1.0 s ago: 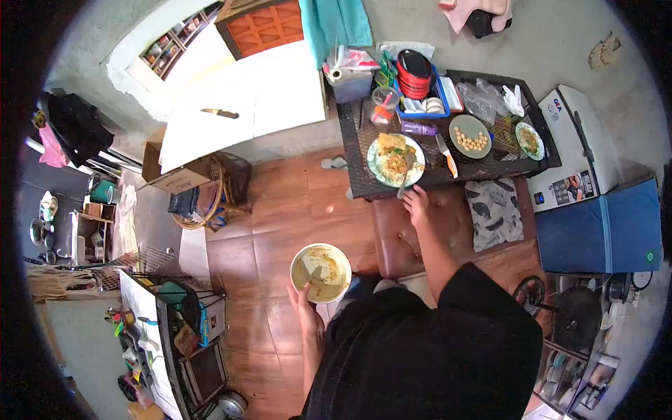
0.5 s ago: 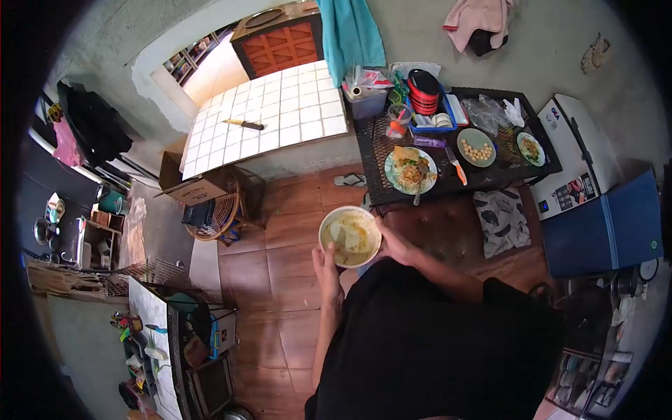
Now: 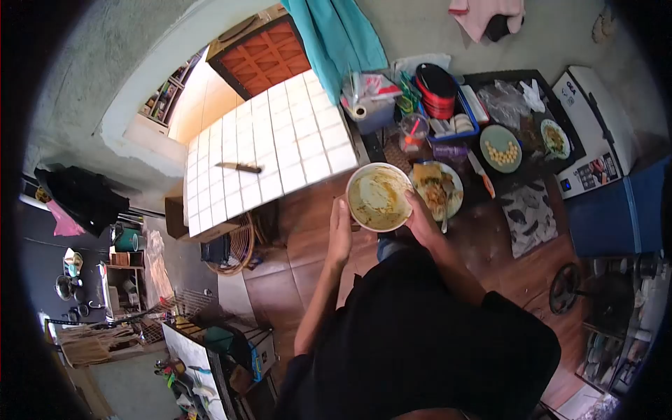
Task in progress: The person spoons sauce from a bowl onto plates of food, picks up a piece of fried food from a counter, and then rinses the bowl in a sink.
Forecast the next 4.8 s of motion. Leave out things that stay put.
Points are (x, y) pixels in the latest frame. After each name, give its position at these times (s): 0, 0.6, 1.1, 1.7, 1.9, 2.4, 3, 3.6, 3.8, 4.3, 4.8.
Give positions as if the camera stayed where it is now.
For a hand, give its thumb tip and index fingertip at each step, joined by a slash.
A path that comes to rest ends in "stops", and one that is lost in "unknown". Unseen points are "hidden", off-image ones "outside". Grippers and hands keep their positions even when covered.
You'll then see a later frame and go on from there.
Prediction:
white paper sauce bowl: (379, 197) (393, 135) (381, 144) (374, 152) (374, 157) (260, 207) (177, 317) (141, 296) (135, 292) (115, 278) (107, 267)
turquoise curtain: (336, 42) (321, 16) (286, 36) (261, 65) (259, 75) (267, 71) (267, 71) (267, 71) hidden hidden hidden
left hand: (343, 200)/(350, 196) outside (176, 45)/(177, 50) (135, 95)/(132, 96) (137, 92)/(130, 96) (222, 251)/(227, 243) (176, 332)/(178, 331) (143, 306)/(145, 309) (136, 301)/(138, 304) (116, 284)/(117, 288) (107, 272)/(109, 275)
right hand: (408, 190)/(395, 183) (419, 135)/(414, 131) (407, 144)/(401, 141) (399, 147)/(392, 145) (400, 153)/(391, 151) (264, 189)/(266, 193) (174, 300)/(180, 301) (136, 284)/(141, 286) (132, 281)/(136, 283) (112, 267)/(115, 269) (102, 254)/(105, 255)

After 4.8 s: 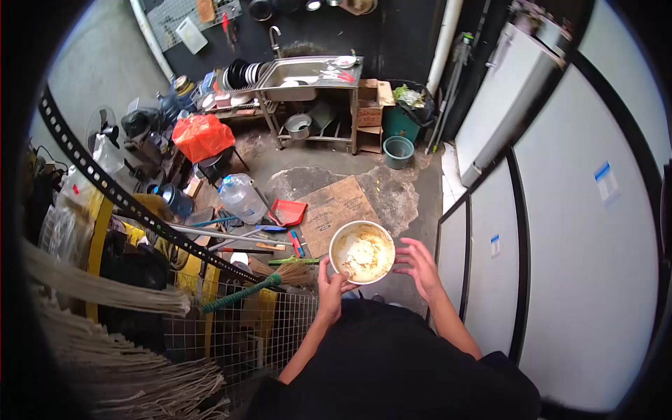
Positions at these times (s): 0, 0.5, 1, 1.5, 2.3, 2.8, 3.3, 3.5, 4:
white paper sauce bowl: (361, 252) (326, 129) (310, 78) (298, 62) (292, 50) (288, 53) (293, 60) stops
left hand: (344, 272)/(334, 257) (314, 137)/(309, 134) (301, 83)/(298, 85) (276, 59)/(280, 67) (280, 54)/(278, 58) (281, 48)/(284, 54) (282, 58)/(293, 64) stops
right hand: (411, 247)/(402, 240) (344, 131)/(347, 128) (321, 78)/(324, 77) (305, 61)/(310, 61) (293, 51)/(302, 52) (290, 55)/(298, 57) (292, 58)/(303, 61) (292, 56)/(305, 57) (289, 57)/(303, 53)

